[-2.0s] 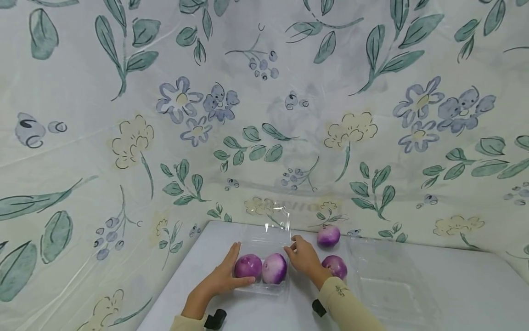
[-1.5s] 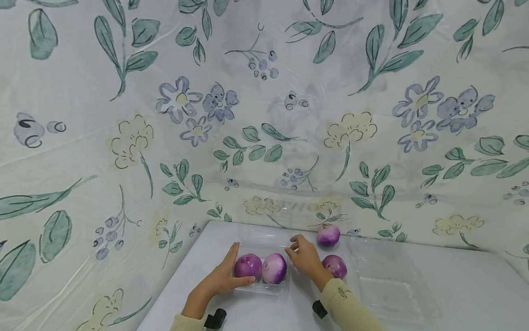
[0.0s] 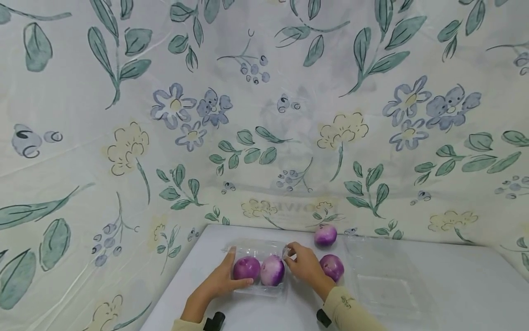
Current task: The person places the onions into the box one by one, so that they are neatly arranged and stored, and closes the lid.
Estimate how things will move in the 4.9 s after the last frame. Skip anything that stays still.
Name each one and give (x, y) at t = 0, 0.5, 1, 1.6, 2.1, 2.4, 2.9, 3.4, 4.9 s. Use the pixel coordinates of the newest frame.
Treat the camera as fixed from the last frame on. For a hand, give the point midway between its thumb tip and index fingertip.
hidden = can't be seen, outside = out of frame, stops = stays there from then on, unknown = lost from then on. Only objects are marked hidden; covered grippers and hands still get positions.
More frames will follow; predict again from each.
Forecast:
left hand: (230, 261) (228, 262) (219, 258) (217, 262) (218, 258) (218, 260) (217, 257) (211, 250) (213, 245)
right hand: (273, 251) (272, 247) (273, 248) (275, 254) (274, 261) (273, 260) (273, 261) (271, 263) (325, 260)

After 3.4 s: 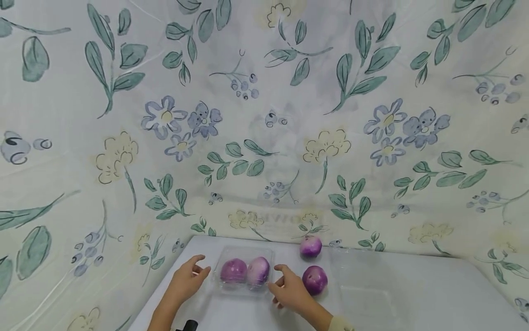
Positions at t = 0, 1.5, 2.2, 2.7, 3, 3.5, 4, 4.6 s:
left hand: (196, 261) (199, 255) (202, 251) (210, 244) (212, 244) (210, 243) (218, 238) (243, 234)
right hand: (257, 274) (310, 270) (338, 267) (353, 267) (360, 266) (367, 267) (368, 267) (363, 271)

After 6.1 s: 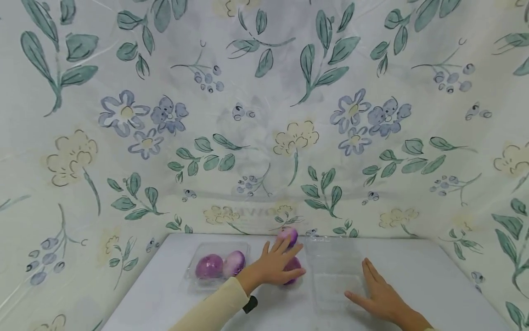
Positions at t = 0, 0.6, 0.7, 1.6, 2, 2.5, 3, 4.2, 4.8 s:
dark purple onion: (292, 270) (292, 270) (292, 270) (293, 254) (300, 252) (317, 254) (333, 259) (354, 275) (356, 279)
left hand: (289, 255) (287, 270) (287, 270) (289, 255) (295, 255) (311, 256) (328, 262) (344, 277) (348, 279)

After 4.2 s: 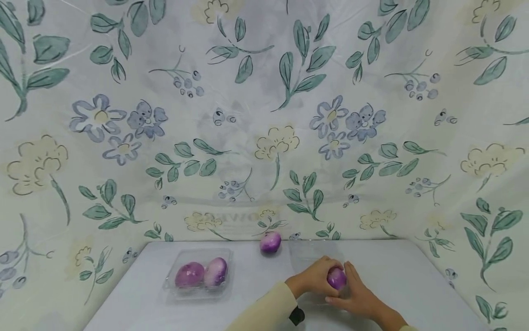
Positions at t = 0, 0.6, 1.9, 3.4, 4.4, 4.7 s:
left hand: (326, 280) (330, 282) (307, 241) (271, 232) (269, 245) (268, 247)

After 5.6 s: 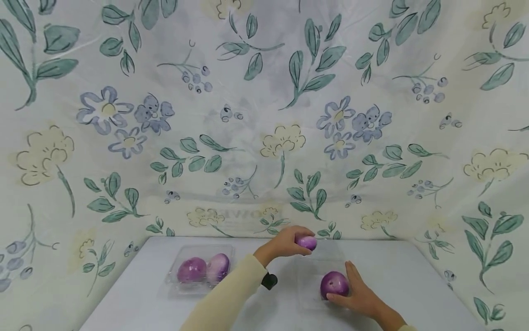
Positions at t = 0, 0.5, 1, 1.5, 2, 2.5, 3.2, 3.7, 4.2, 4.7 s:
purple and white onion: (306, 243) (319, 259) (317, 272) (316, 273) (314, 276) (314, 282) stops
left hand: (299, 243) (313, 259) (310, 272) (307, 273) (305, 276) (305, 281) (296, 254) (281, 233) stops

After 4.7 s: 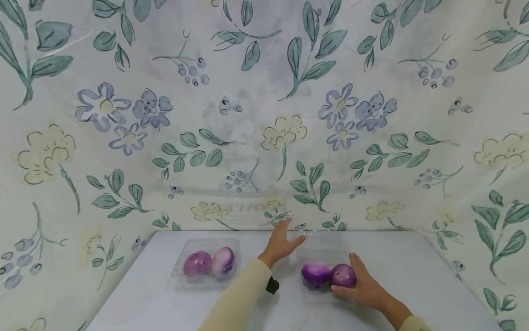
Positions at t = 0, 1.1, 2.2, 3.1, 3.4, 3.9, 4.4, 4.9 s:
dark purple onion: (343, 278) (343, 278) (343, 278) (343, 278) (343, 278) (343, 278) (343, 278) (330, 272)
purple and white onion: (316, 273) (316, 273) (316, 273) (316, 273) (316, 273) (316, 273) (316, 273) (305, 269)
left hand: (284, 227) (287, 242) (292, 244) (292, 267) (290, 266) (290, 266) (286, 257) (288, 261)

